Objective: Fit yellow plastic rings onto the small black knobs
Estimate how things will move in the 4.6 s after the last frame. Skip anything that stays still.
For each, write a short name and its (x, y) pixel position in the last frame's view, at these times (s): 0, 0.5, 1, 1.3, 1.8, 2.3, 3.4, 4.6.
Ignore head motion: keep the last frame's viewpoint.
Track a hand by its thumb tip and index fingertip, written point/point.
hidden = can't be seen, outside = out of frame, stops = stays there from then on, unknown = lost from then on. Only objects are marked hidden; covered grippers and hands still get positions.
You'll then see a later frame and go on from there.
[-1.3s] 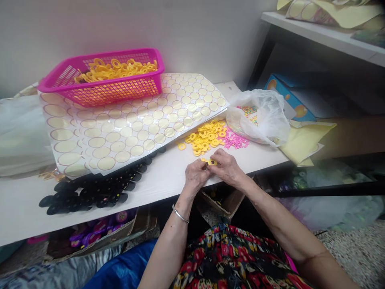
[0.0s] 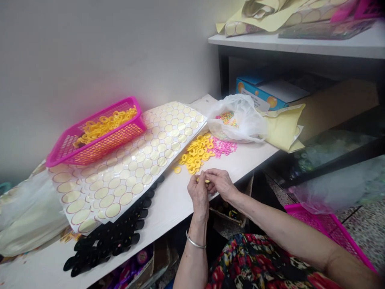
small black knob: hidden hidden (228, 189) (262, 212) (295, 237) hidden hidden hidden
yellow plastic ring: (206, 181) (206, 179) (229, 187) (263, 209) (295, 233) (295, 236) (277, 228) (258, 219)
left hand: (204, 172)/(204, 179) (204, 171)/(204, 178) (236, 197)/(225, 183) (271, 219)/(262, 201) (301, 245)/(301, 225) (313, 255)/(307, 227) (277, 231)/(278, 226) (271, 227)/(262, 221)
right hand: (205, 175)/(202, 177) (205, 173)/(205, 174) (235, 187)/(227, 183) (274, 212)/(259, 199) (290, 205)/(276, 217) (292, 230)/(272, 206) (282, 248)/(264, 216) (262, 239)/(248, 214)

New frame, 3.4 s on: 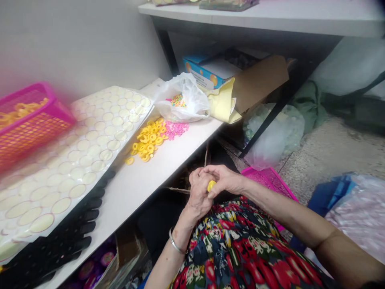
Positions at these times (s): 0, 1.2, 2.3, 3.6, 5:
yellow plastic ring: (212, 186) (197, 184) (193, 178) (204, 187) (185, 181)
left hand: (215, 189)/(216, 185) (207, 187)/(203, 185) (202, 186)/(199, 178) (208, 188)/(206, 179) (185, 185)/(188, 179)
right hand: (210, 199)/(201, 180) (197, 198)/(190, 183) (194, 184)/(188, 182) (202, 202)/(193, 184) (184, 185)/(176, 181)

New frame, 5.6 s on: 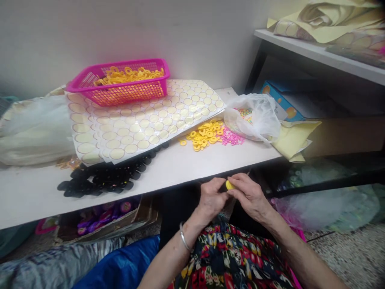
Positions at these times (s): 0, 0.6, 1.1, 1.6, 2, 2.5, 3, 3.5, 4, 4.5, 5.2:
small black knob: hidden hidden (123, 193) (151, 178) (218, 157) (221, 155) stops
left hand: (234, 191)/(234, 185) (214, 191)/(213, 180) (134, 182)/(120, 185) (165, 176)/(156, 172) (220, 161)/(218, 156) (224, 160)/(221, 152) (225, 159)/(223, 156) stops
right hand: (233, 189)/(227, 183) (221, 190)/(220, 186) (220, 190)/(218, 191) (247, 146)/(242, 145) (243, 143)/(240, 146) (239, 149)/(238, 152) (227, 152)/(225, 156) (224, 154)/(223, 158) (218, 139)/(219, 139) (222, 149)/(223, 146) (225, 157)/(226, 155)

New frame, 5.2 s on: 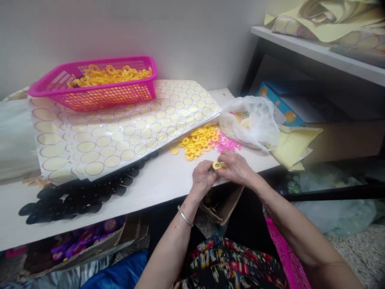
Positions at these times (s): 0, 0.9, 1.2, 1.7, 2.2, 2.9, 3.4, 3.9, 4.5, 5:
small black knob: (215, 168) hidden hidden hidden hidden (217, 166) (227, 195) hidden hidden hidden
yellow plastic ring: (217, 165) (218, 164) (218, 165) (220, 164) (221, 163) (218, 163) (228, 193) (234, 209) (222, 205) hidden
left hand: (218, 171)/(217, 168) (218, 160)/(218, 163) (219, 159)/(220, 164) (219, 158)/(218, 163) (221, 159)/(218, 167) (225, 172)/(222, 169) (228, 198)/(231, 192) (241, 213)/(237, 212) (181, 198)/(185, 189) (123, 187)/(116, 191)
right hand: (220, 169)/(220, 166) (221, 157)/(219, 163) (220, 157)/(219, 166) (221, 157)/(219, 164) (216, 167)/(219, 166) (217, 168)/(221, 168) (237, 210)/(230, 185) (234, 222)/(226, 204) (222, 209)/(218, 199) (218, 206)/(218, 202)

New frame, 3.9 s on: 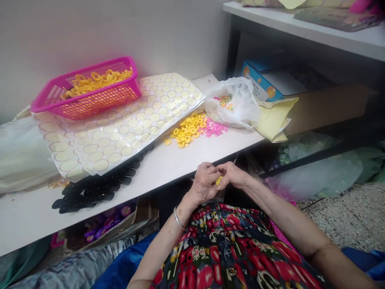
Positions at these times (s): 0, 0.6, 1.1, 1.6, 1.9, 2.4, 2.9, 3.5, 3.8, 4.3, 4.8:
small black knob: hidden hidden (118, 184) (169, 166) (199, 151) (200, 150) stops
left hand: (224, 183)/(222, 183) (175, 179)/(177, 172) (127, 178)/(122, 183) (174, 167)/(169, 162) (202, 155)/(200, 149) (204, 153)/(201, 147) (205, 155)/(204, 151) stops
right hand: (218, 189)/(213, 178) (214, 185)/(212, 178) (212, 184)/(211, 180) (222, 134)/(220, 135) (224, 137)/(222, 142) (225, 139)/(224, 141) (201, 148)/(200, 151) (202, 149)/(201, 153) (201, 136)/(201, 137) (194, 133)/(191, 131) (214, 148)/(210, 143)

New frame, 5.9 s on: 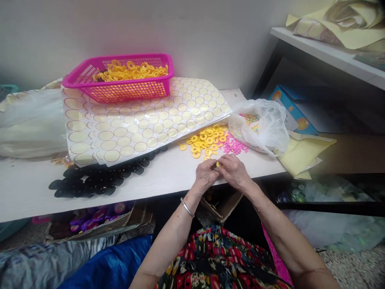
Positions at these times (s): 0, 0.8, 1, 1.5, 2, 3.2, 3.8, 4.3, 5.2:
small black knob: (215, 167) (221, 170) (221, 171) hidden hidden hidden (232, 182) (248, 209) hidden
yellow plastic ring: (218, 164) (223, 168) (223, 168) (223, 170) (226, 168) (228, 163) (233, 180) (250, 208) (250, 216)
left hand: (220, 171)/(221, 165) (221, 162)/(223, 166) (222, 162)/(223, 167) (224, 161)/(223, 168) (223, 160)/(224, 165) (230, 160)/(224, 166) (235, 190)/(234, 181) (253, 211)/(256, 206) (252, 217)/(252, 211)
right hand: (218, 167)/(217, 166) (230, 167)/(232, 164) (228, 168)/(228, 166) (226, 165)/(221, 165) (226, 160)/(223, 164) (221, 168)/(224, 165) (235, 183)/(233, 182) (257, 226)/(248, 192) (247, 226)/(238, 200)

